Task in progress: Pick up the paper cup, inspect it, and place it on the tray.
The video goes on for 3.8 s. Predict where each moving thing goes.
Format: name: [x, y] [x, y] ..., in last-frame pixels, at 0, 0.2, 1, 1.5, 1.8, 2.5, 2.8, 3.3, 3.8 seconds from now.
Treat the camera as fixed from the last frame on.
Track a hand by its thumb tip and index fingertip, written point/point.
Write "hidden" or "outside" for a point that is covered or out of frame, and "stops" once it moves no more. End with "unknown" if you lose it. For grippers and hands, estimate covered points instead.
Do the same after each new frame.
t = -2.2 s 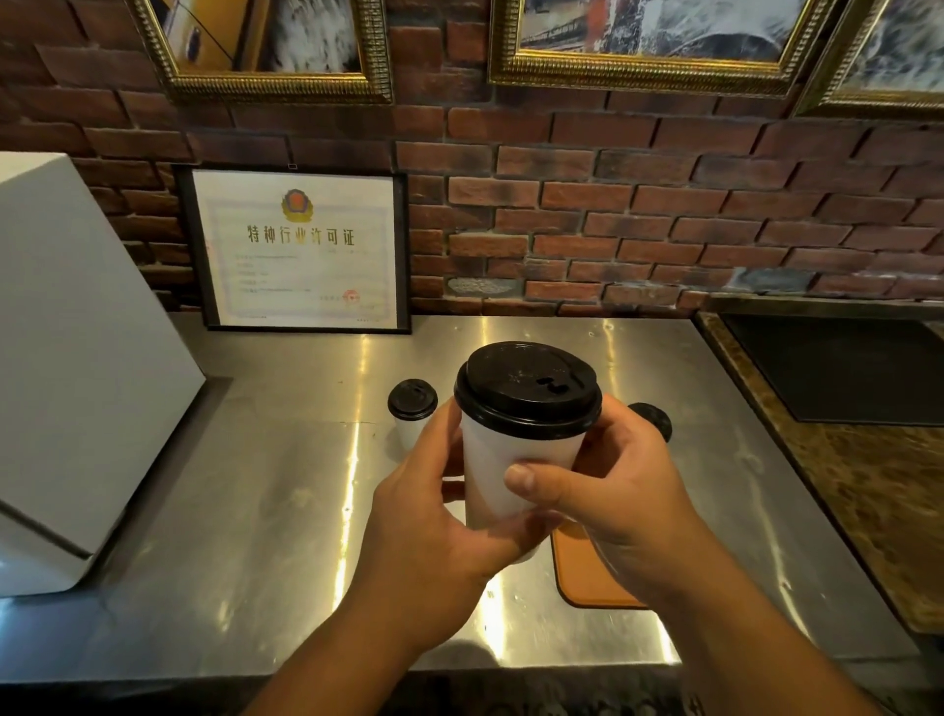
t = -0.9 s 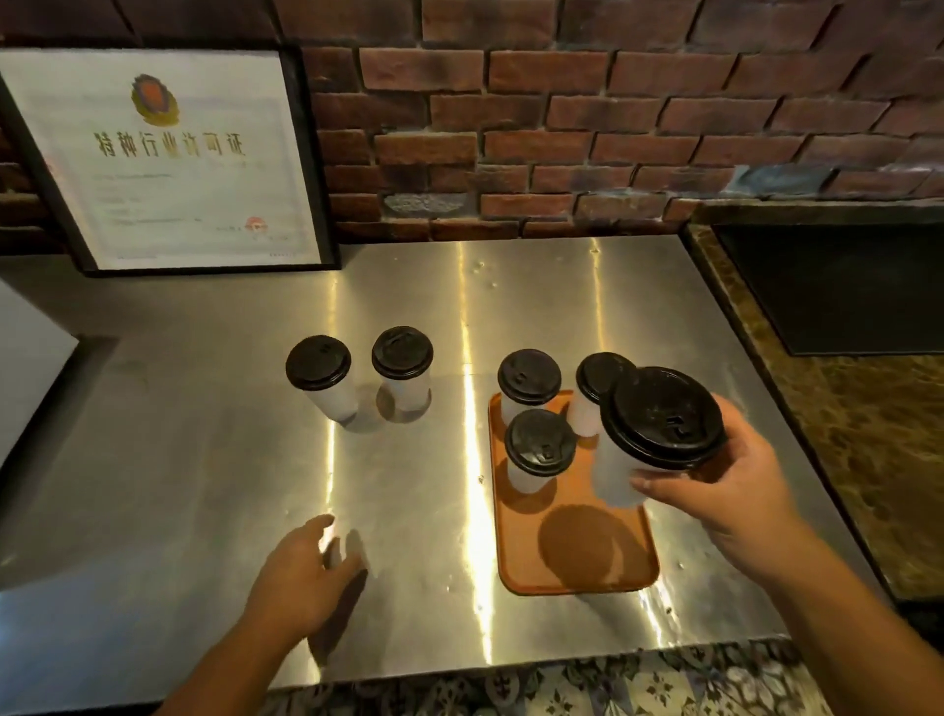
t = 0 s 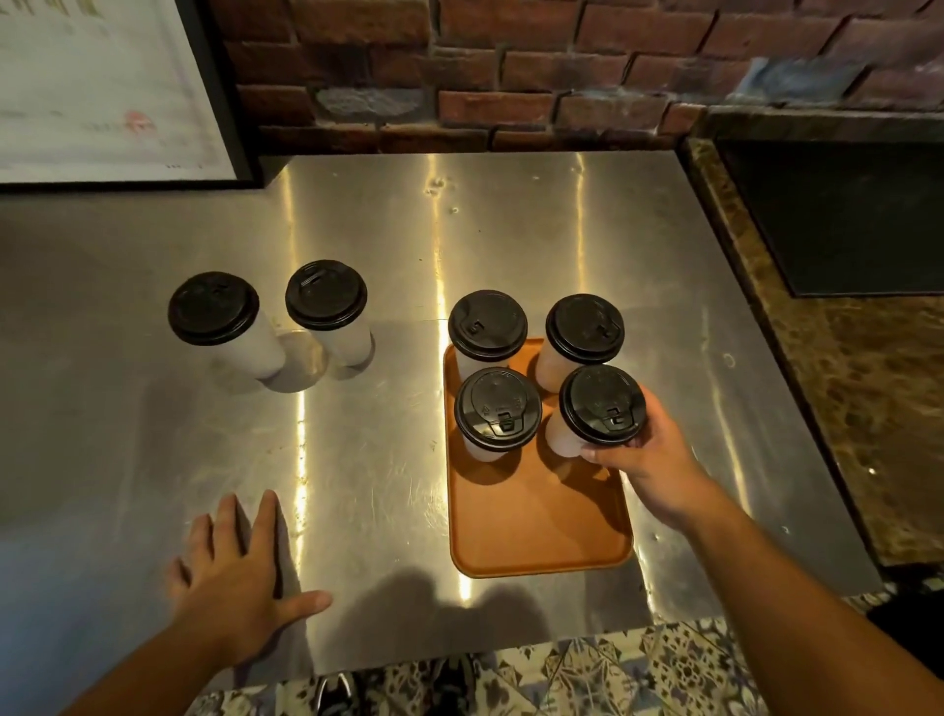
white paper cup with black lid: [594, 413] [593, 413] [613, 405] stops
white paper cup with black lid: [333, 312] [333, 312] [333, 312] [333, 311] [330, 310] [270, 343] [76, 426] hidden hidden
left hand: [343, 587]/[259, 481] [342, 589]/[264, 482] [256, 554]/[192, 464] [250, 552]/[211, 483] [255, 549]/[210, 478] [240, 537]/[192, 465] [95, 590]/[80, 424] unknown
right hand: [577, 451]/[595, 382] [573, 455]/[593, 385] [346, 473]/[353, 442] [303, 351]/[350, 292] [316, 347]/[327, 292] [254, 389]/[270, 321] [22, 505]/[98, 351] unknown

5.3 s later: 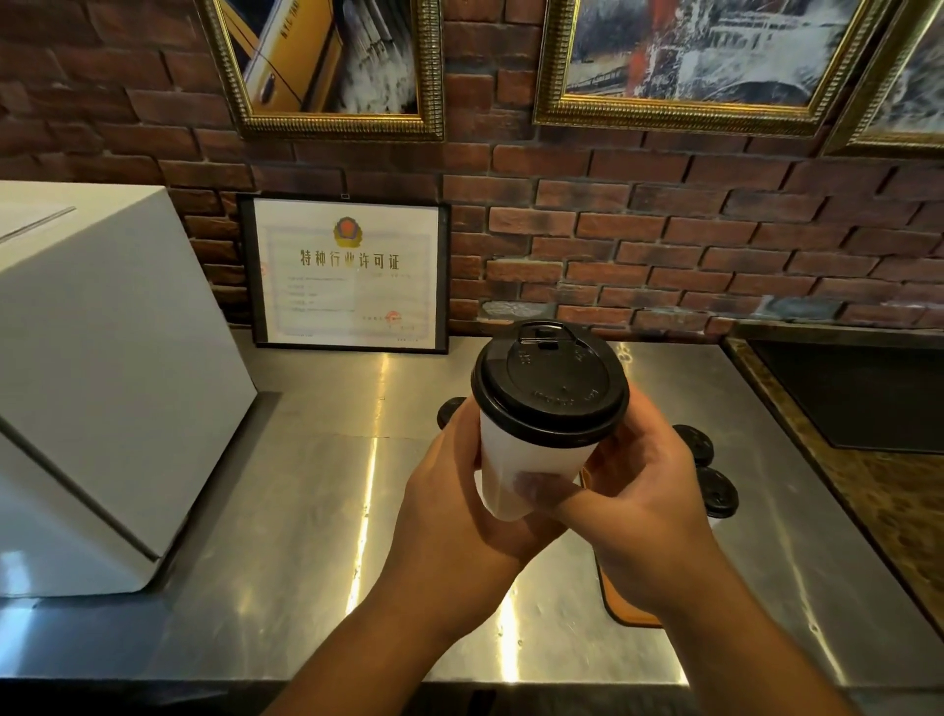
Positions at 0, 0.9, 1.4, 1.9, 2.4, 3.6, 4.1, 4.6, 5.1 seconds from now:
left hand: [591, 492]/[519, 390] [605, 530]/[528, 395] [626, 540]/[535, 396] [621, 539]/[516, 387] [620, 531]/[505, 377] [613, 530]/[509, 397] [614, 532]/[504, 394] [612, 528]/[520, 391] [597, 533]/[515, 388]
right hand: [510, 493]/[553, 375] [532, 481]/[579, 365] [544, 473]/[582, 367] [541, 471]/[586, 367] [543, 474]/[584, 368] [532, 493]/[573, 377] [525, 491]/[590, 385] [528, 485]/[577, 381] [520, 507]/[587, 402]

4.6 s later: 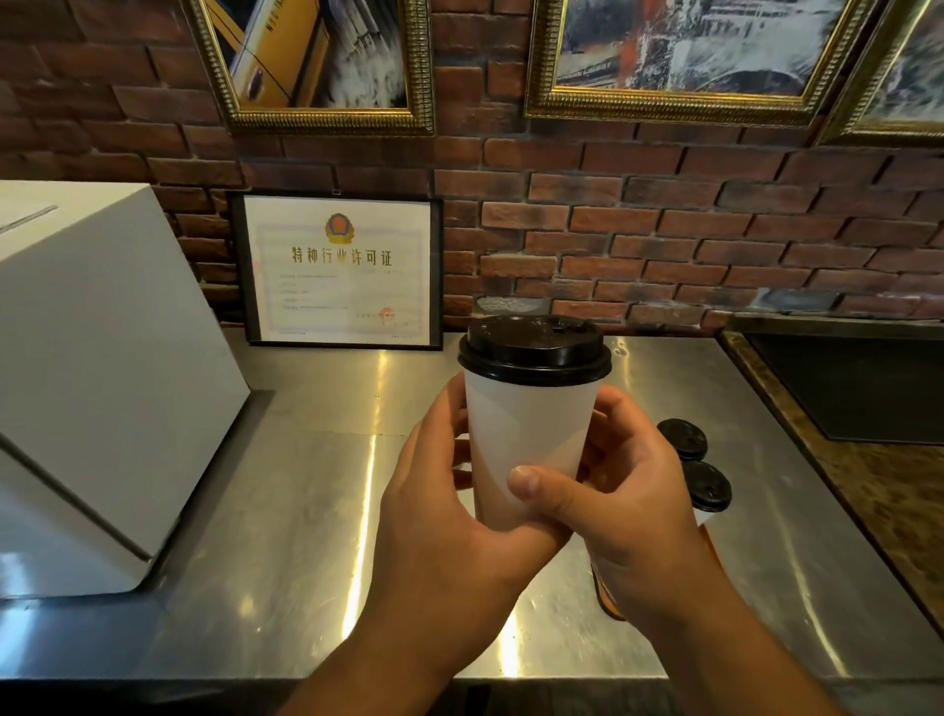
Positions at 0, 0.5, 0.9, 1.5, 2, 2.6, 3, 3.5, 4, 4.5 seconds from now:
white paper cup with black lid: [531, 418] [530, 423] [525, 425] [524, 426] [529, 433] [530, 442] [532, 458] [524, 456] [516, 440] [524, 416]
left hand: [591, 526]/[496, 387] [577, 531]/[493, 385] [575, 531]/[497, 394] [581, 535]/[493, 388] [585, 546]/[503, 397] [596, 555]/[500, 405] [578, 564]/[505, 429] [558, 560]/[497, 440] [562, 544]/[490, 411] [554, 520]/[500, 400]
right hand: [504, 482]/[557, 376] [497, 505]/[564, 397] [502, 505]/[553, 394] [516, 510]/[550, 391] [500, 512]/[546, 399] [494, 529]/[547, 401] [491, 546]/[550, 416] [485, 542]/[542, 411] [475, 521]/[535, 405] [487, 500]/[543, 373]

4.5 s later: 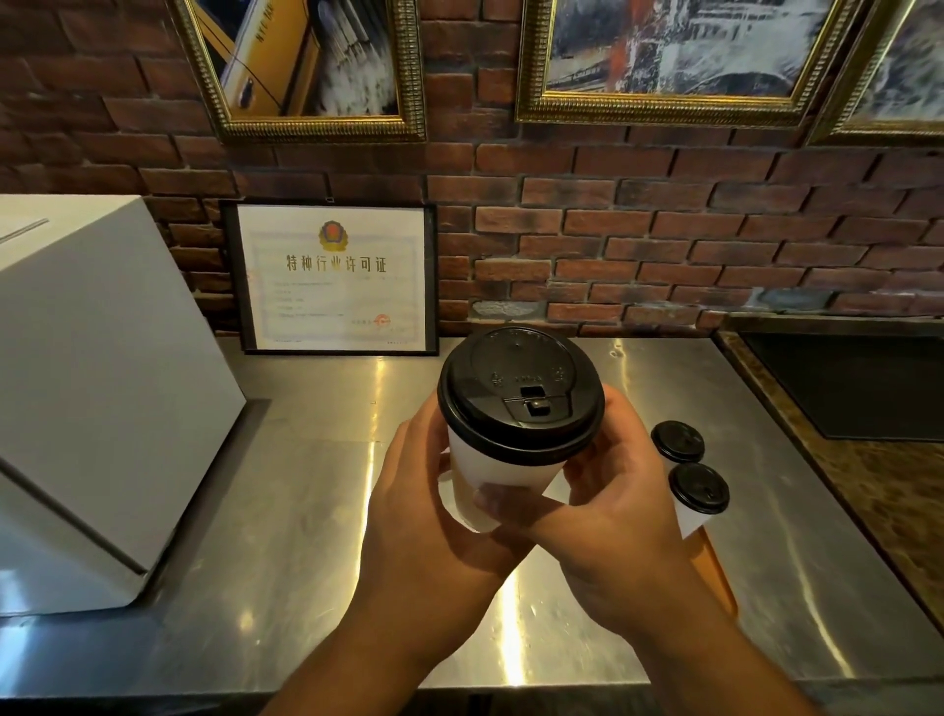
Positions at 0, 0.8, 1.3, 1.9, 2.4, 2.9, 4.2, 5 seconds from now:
white paper cup with black lid: [515, 427] [524, 418] [523, 411] [516, 409] [515, 407] [516, 406] [516, 404] [521, 395]
left hand: [548, 530]/[491, 410] [566, 514]/[491, 388] [590, 503]/[489, 369] [570, 520]/[479, 375] [578, 526]/[474, 366] [570, 520]/[467, 363] [573, 511]/[488, 382] [575, 489]/[489, 368]
right hand: [479, 513]/[533, 383] [482, 489]/[539, 378] [496, 484]/[555, 364] [486, 468]/[550, 359] [489, 457]/[556, 348] [489, 453]/[562, 350] [489, 453]/[553, 358] [496, 438]/[561, 349]

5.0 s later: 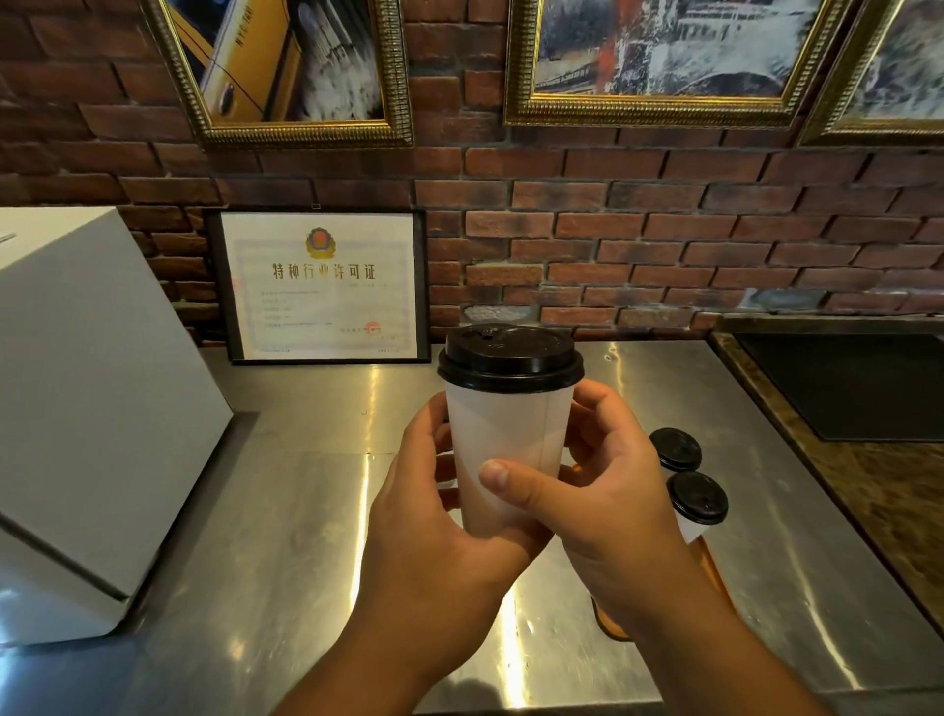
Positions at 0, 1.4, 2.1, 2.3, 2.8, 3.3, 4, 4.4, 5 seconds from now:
white paper cup with black lid: [507, 425] [495, 432] [505, 446] [511, 449] [528, 448] [536, 446] [551, 458] [575, 450] [612, 454]
left hand: [568, 525]/[473, 398] [536, 520]/[466, 395] [561, 533]/[483, 402] [571, 547]/[489, 405] [590, 555]/[509, 407] [596, 559]/[515, 413] [602, 562]/[519, 421] [631, 537]/[542, 418] [656, 554]/[596, 432]
right hand: [482, 472]/[550, 374] [469, 499]/[518, 386] [574, 377]/[515, 348] [578, 382]/[517, 353] [588, 319]/[493, 351] [613, 328]/[525, 331] [564, 463]/[620, 310] [575, 516]/[592, 357] [617, 524]/[629, 407]

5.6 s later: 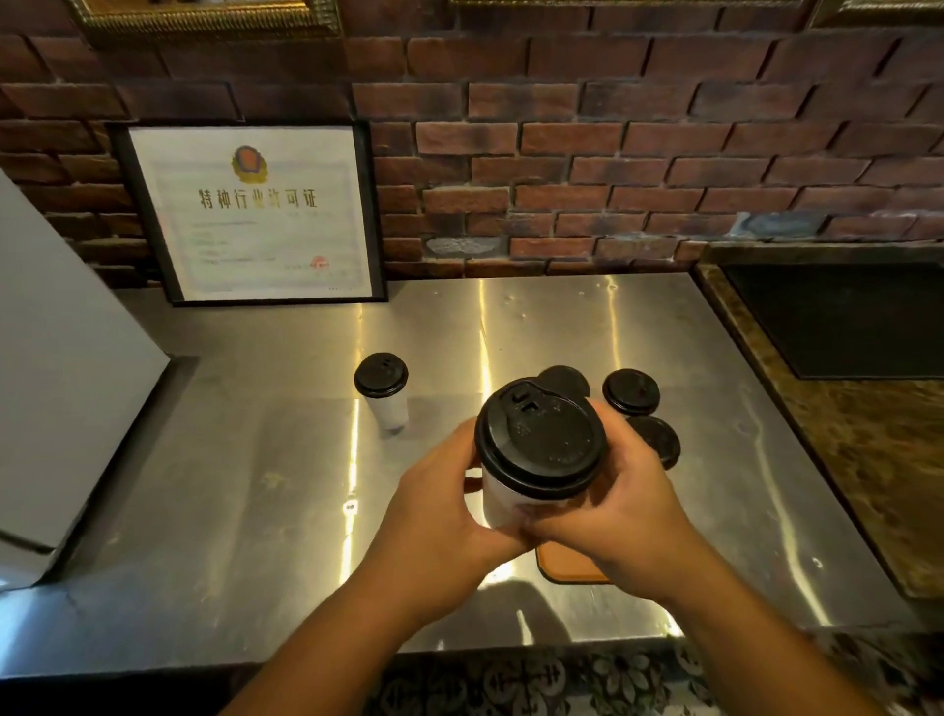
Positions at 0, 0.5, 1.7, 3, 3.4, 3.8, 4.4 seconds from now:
white paper cup with black lid: [535, 456] [586, 520] [574, 543] stops
white paper cup with black lid: [383, 390] [383, 390] [383, 390] [385, 386] [384, 384] [369, 374] [352, 383]
left hand: [567, 535]/[533, 420] [449, 552]/[417, 507] [404, 578]/[374, 522] [356, 551]/[301, 501] [359, 552]/[298, 498] [353, 549]/[303, 498] [386, 465]/[334, 364]
right hand: [512, 517]/[534, 405] [568, 557]/[591, 480] [610, 614]/[600, 573] [378, 412]/[390, 371] [372, 404]/[390, 370] [362, 391]/[378, 348] [336, 405]/[359, 335]

